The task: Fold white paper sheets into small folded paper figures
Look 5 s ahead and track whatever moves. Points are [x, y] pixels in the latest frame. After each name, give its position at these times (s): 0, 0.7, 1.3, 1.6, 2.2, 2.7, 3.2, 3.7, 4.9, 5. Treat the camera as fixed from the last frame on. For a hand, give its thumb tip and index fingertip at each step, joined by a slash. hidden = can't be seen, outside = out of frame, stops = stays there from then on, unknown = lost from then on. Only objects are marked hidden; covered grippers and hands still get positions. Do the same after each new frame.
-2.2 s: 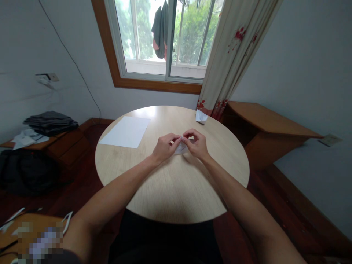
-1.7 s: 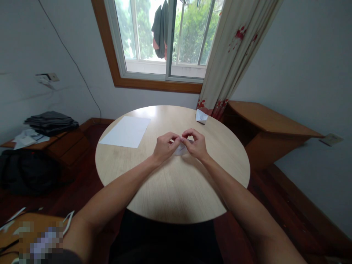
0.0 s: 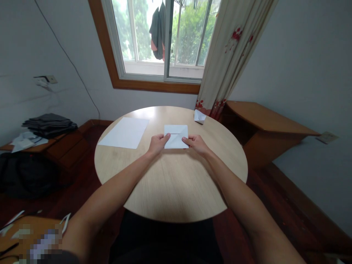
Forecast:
folded white paper: [176, 136] [179, 136] [180, 145] [178, 144] [180, 146] [175, 142] [176, 147] [176, 150] stops
left hand: [172, 134]/[170, 141] [180, 145]/[176, 149] [174, 139]/[172, 143] [172, 141]/[172, 142] [182, 156]/[179, 143] [176, 155]/[181, 150] [174, 154]/[176, 151] [171, 153]/[172, 151] [174, 150]/[174, 151] [174, 151]/[174, 151]
right hand: [182, 139]/[184, 144] [187, 134]/[186, 140] [184, 138]/[186, 141] [186, 136]/[187, 137] [188, 138]/[188, 136] [186, 144]/[182, 143] [183, 154]/[177, 149] [182, 150]/[180, 151] stops

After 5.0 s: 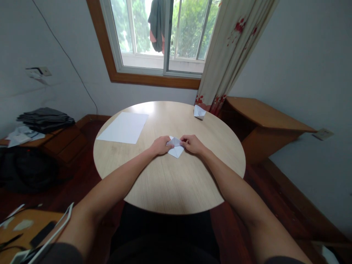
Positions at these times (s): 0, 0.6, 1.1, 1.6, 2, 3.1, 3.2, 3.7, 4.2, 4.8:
left hand: [174, 146]/[173, 146] [169, 143]/[166, 145] [166, 143]/[164, 144] [167, 145]/[165, 144] [170, 144]/[168, 143] [172, 140]/[170, 144] [173, 140]/[170, 143] [172, 141]/[171, 142] [176, 142]/[172, 144] [177, 144]/[174, 146]
right hand: [181, 144]/[179, 144] [181, 144]/[182, 144] [184, 144]/[182, 143] [177, 145]/[181, 145] [178, 144]/[180, 142] [182, 134]/[184, 139] [183, 133]/[185, 139] [184, 132]/[186, 138] [182, 133]/[184, 138] [180, 135]/[182, 140]

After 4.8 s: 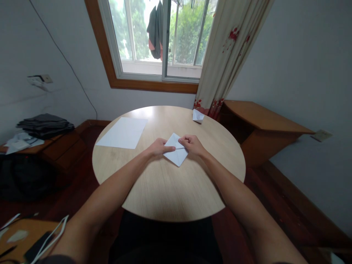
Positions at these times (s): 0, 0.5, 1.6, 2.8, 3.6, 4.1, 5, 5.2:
folded white paper: [176, 149] [175, 151] [174, 148] [174, 148] [179, 142] [184, 131] [175, 149] [176, 149]
left hand: [176, 149]/[174, 151] [178, 152]/[176, 151] [175, 147]/[174, 146] [177, 147]/[174, 146] [174, 144]/[173, 149] [164, 135]/[166, 137] [171, 151]/[171, 150] [173, 155]/[173, 151]
right hand: [179, 140]/[181, 145] [176, 142]/[179, 147] [179, 142]/[180, 140] [182, 140]/[180, 140] [187, 136]/[187, 137] [194, 129]/[191, 128] [180, 150]/[178, 150] [185, 151]/[178, 149]

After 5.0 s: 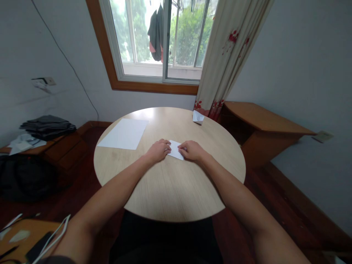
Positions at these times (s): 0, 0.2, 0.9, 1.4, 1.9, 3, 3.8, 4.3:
folded white paper: [175, 150] [176, 150] [175, 146] [174, 146] [176, 146] [175, 138] stops
left hand: [171, 152]/[172, 151] [173, 156]/[174, 152] [170, 149]/[169, 151] [167, 147]/[166, 147] [168, 148]/[168, 149] [175, 142]/[172, 142] [177, 142]/[174, 143] [180, 148]/[177, 149]
right hand: [181, 151]/[178, 151] [186, 152]/[178, 150] [181, 148]/[181, 149] [181, 147]/[181, 146] [179, 151]/[182, 147] [179, 140]/[178, 144] [178, 140]/[178, 145] [176, 141]/[179, 146]

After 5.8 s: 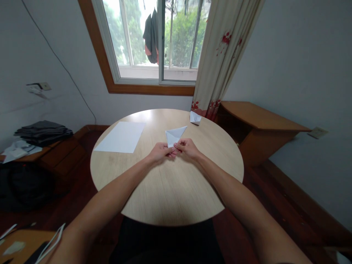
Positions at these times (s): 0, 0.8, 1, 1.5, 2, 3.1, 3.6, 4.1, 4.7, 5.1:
folded white paper: [174, 136] [175, 138] [175, 139] [176, 140] [174, 141] [171, 145] [171, 142] [174, 138] [176, 143] [176, 144]
left hand: [177, 148]/[176, 150] [178, 150]/[175, 152] [178, 152]/[175, 153] [177, 153]/[175, 154] [177, 151]/[175, 149] [169, 137]/[169, 144] [166, 136]/[167, 144] [174, 143]/[170, 150] [175, 146]/[171, 153] [177, 148]/[173, 153]
right hand: [174, 145]/[177, 149] [182, 135]/[184, 140] [184, 134]/[187, 139] [188, 133]/[189, 137] [186, 134]/[188, 138] [181, 138]/[180, 144] [172, 146]/[174, 152] [175, 142]/[178, 148] [186, 134]/[187, 140] [188, 133]/[189, 139]

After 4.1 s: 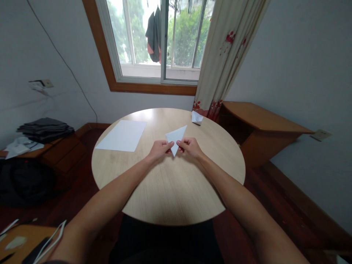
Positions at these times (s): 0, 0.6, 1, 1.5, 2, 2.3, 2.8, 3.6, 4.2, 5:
folded white paper: [175, 138] [178, 143] [178, 144] [174, 143] [176, 142] [177, 140] [171, 140] [174, 145] stops
left hand: [175, 143]/[172, 149] [177, 146]/[173, 152] [179, 148]/[174, 153] [173, 140]/[174, 145] [171, 139]/[171, 143] [171, 139]/[172, 141] [177, 146]/[171, 135] [176, 145]/[173, 137] [169, 149]/[174, 138] [170, 138]/[172, 142]
right hand: [177, 142]/[180, 148] [188, 134]/[189, 140] [190, 133]/[191, 139] [180, 141]/[183, 148] [175, 152]/[180, 156] [176, 147]/[178, 150] [174, 150]/[171, 145] [175, 151]/[174, 142] [180, 145]/[174, 139] [180, 144]/[173, 142]

